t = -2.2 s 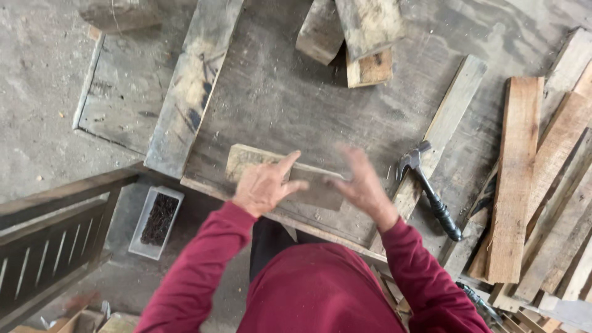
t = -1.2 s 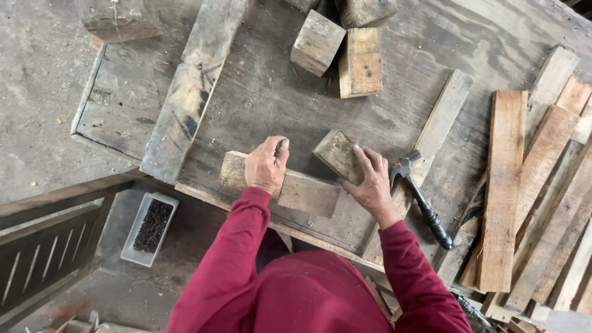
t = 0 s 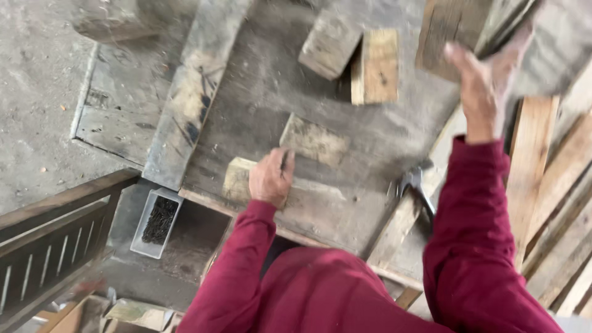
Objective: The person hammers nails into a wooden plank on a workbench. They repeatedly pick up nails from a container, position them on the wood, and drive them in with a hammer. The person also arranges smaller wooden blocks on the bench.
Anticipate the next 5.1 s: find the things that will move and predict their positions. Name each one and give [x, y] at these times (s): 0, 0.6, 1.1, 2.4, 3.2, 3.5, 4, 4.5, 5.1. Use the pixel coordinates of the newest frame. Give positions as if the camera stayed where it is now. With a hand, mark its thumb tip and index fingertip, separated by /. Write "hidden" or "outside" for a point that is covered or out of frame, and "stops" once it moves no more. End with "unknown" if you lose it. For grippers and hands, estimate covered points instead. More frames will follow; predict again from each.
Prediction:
yellowish wooden block: [250, 181] [253, 182] [253, 180] [269, 200] [269, 200] [269, 200] [269, 200] [269, 200] [253, 166]
smooth tan wooden block: [313, 202] [313, 202] [313, 202] [313, 202] [313, 202] [313, 202] [313, 202] [313, 202] [316, 187]
gray wooden block: [467, 35] [374, 229] [368, 221] [373, 221] [379, 214] [370, 199] stops
bunch of dark nails: [284, 161] hidden hidden hidden [273, 299] [299, 311] [315, 314] hidden hidden
left hand: [291, 157]/[287, 155] [296, 149]/[294, 146] [293, 177]/[286, 172] [267, 262]/[272, 272] [280, 277]/[287, 286] [300, 290]/[306, 299] [317, 297]/[321, 302] [285, 247]/[287, 247] [226, 172]/[227, 154]
right hand: [445, 62]/[525, 27] [371, 256]/[394, 215] [356, 246]/[364, 201] [357, 244]/[379, 207] [365, 241]/[388, 199] [340, 275]/[349, 258] outside/[328, 315] [317, 292]/[315, 278] [278, 201]/[292, 165]

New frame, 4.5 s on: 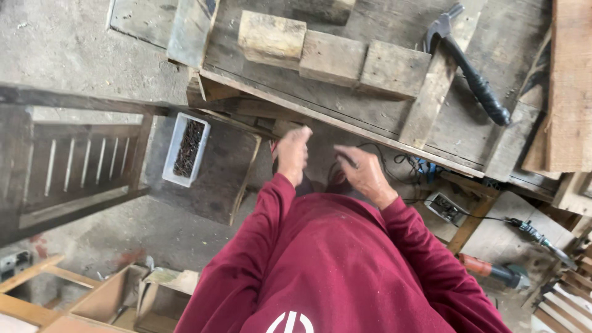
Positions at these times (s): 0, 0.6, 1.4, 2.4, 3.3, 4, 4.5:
yellowish wooden block: [272, 40] [267, 51] [264, 40] [259, 24] [264, 54] [266, 49] [262, 33]
smooth tan wooden block: [332, 58] [327, 67] [341, 34] outside stops
pale mottled wooden block: [324, 9] [324, 9] [324, 9] [314, 1] [317, 64] [310, 76] [317, 71]
left hand: [305, 131]/[308, 136] [243, 57]/[244, 52] [273, 40]/[266, 24] [280, 26]/[279, 19] [269, 26]/[258, 42] [266, 19]/[256, 32] [287, 40]/[280, 23]
right hand: [340, 158]/[336, 145] [295, 87]/[302, 37] [332, 62]/[366, 17] [310, 24]/outside [315, 89]/[338, 42] [303, 100]/[314, 54] [340, 61]/[359, 27]

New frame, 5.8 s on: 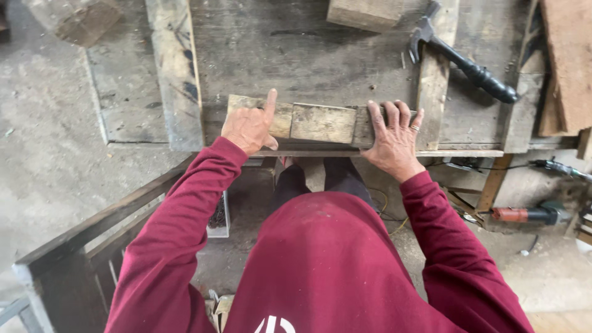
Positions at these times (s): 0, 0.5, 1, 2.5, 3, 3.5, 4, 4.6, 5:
yellowish wooden block: [261, 117] [268, 129] [273, 129] [262, 125] stops
pale mottled wooden block: [323, 124] [323, 124] [323, 124] [323, 124] [323, 124] [415, 101] [478, 126] [474, 125] [490, 138]
gray wooden block: [384, 128] [384, 129] [394, 128] [400, 138] [401, 140] [401, 140] [403, 123] [386, 122] [387, 130]
left hand: [277, 147]/[271, 88] [277, 148]/[264, 114] [309, 158]/[298, 101] [372, 168]/[348, 151] [312, 170]/[304, 165] [336, 157]/[330, 150] [392, 134]/[396, 89] [382, 128]/[386, 95] [397, 160]/[374, 120]
right hand: [362, 154]/[372, 103] [372, 154]/[374, 103] [376, 152]/[384, 99] [380, 153]/[394, 105] [336, 152]/[335, 98] [424, 146]/[457, 82] [484, 154]/[495, 110] [483, 148]/[489, 109] [460, 170]/[480, 119]

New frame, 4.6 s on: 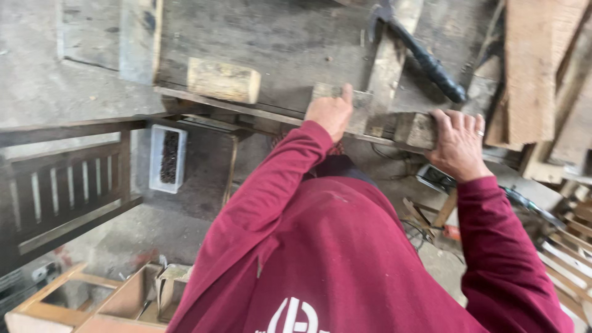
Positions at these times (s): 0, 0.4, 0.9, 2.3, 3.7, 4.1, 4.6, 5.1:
yellowish wooden block: [224, 80] [224, 80] [224, 80] [249, 112] [274, 79] [274, 79] [274, 79] hidden
pale mottled wooden block: [426, 130] [439, 145] [439, 145] [439, 145] [439, 145] [439, 145] [439, 145] hidden
light tan wooden plank: hidden hidden hidden hidden [511, 2] [508, 13] [335, 109] [359, 116]
bunch of dark nails: hidden hidden hidden hidden [433, 112] [393, 109] hidden hidden
left hand: [337, 115]/[344, 83] [343, 146]/[329, 104] [236, 135]/[222, 130] [225, 135]/[226, 118] [439, 85]/[445, 95] [407, 81]/[414, 87] [320, 119]/[321, 133] [338, 139]/[333, 153]
right hand: [431, 153]/[437, 113] [401, 168]/[421, 117] [269, 158]/[263, 132] [263, 133]/[268, 94] [484, 97]/[506, 80] [482, 99]/[518, 77] [383, 152]/[389, 108] [391, 162]/[403, 113]

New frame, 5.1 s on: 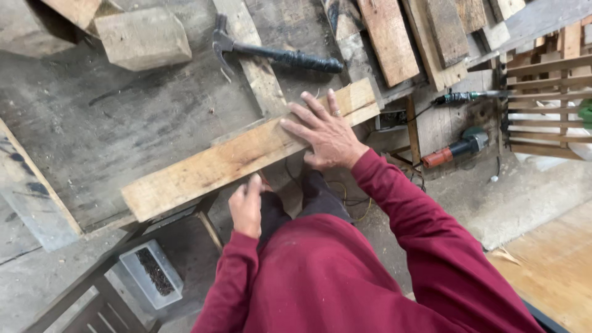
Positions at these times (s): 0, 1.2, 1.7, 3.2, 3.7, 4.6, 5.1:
pale mottled wooden block: hidden [363, 95] [365, 97] hidden hidden [377, 90] [376, 93]
light tan wooden plank: [252, 150] [257, 148] [260, 149] [261, 148] [265, 147] [258, 144] [260, 150]
left hand: [255, 175]/[262, 187] [354, 124]/[330, 82] [359, 120]/[333, 82] [316, 90]/[311, 88] [335, 135]/[318, 114] [331, 135]/[316, 96] [336, 138]/[318, 94]
right hand: [307, 160]/[280, 121] [361, 118]/[360, 74] [360, 117]/[359, 75] [362, 127]/[367, 76] [361, 127]/[371, 83] [369, 122]/[361, 78] [369, 121]/[361, 76]

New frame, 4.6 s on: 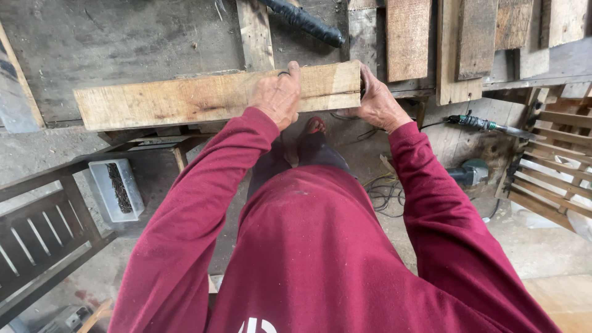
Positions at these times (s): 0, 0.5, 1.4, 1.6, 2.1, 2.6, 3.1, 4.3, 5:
black-handled claw hammer: [291, 15] [291, 15] [291, 15] [291, 15] outside [303, 46] [354, 177] [341, 162] [348, 163]
bunch of dark nails: hidden hidden [281, 81] [255, 78] [233, 69] [232, 74] [274, 85] [317, 89] [320, 89]
left hand: [294, 115]/[288, 67] [297, 120]/[291, 66] [299, 99]/[284, 67] [244, 61]/[258, 52] [226, 56]/[232, 48] [228, 67]/[231, 66] [296, 90]/[298, 91] [330, 98]/[334, 90] [332, 98]/[338, 93]
right hand: [337, 117]/[348, 65] [340, 116]/[352, 64] [365, 103]/[366, 55] [362, 50]/[357, 20] [280, 14]/outside [299, 100]/[307, 96] [317, 197]/[320, 199] [324, 187]/[327, 190] [327, 190]/[329, 193]

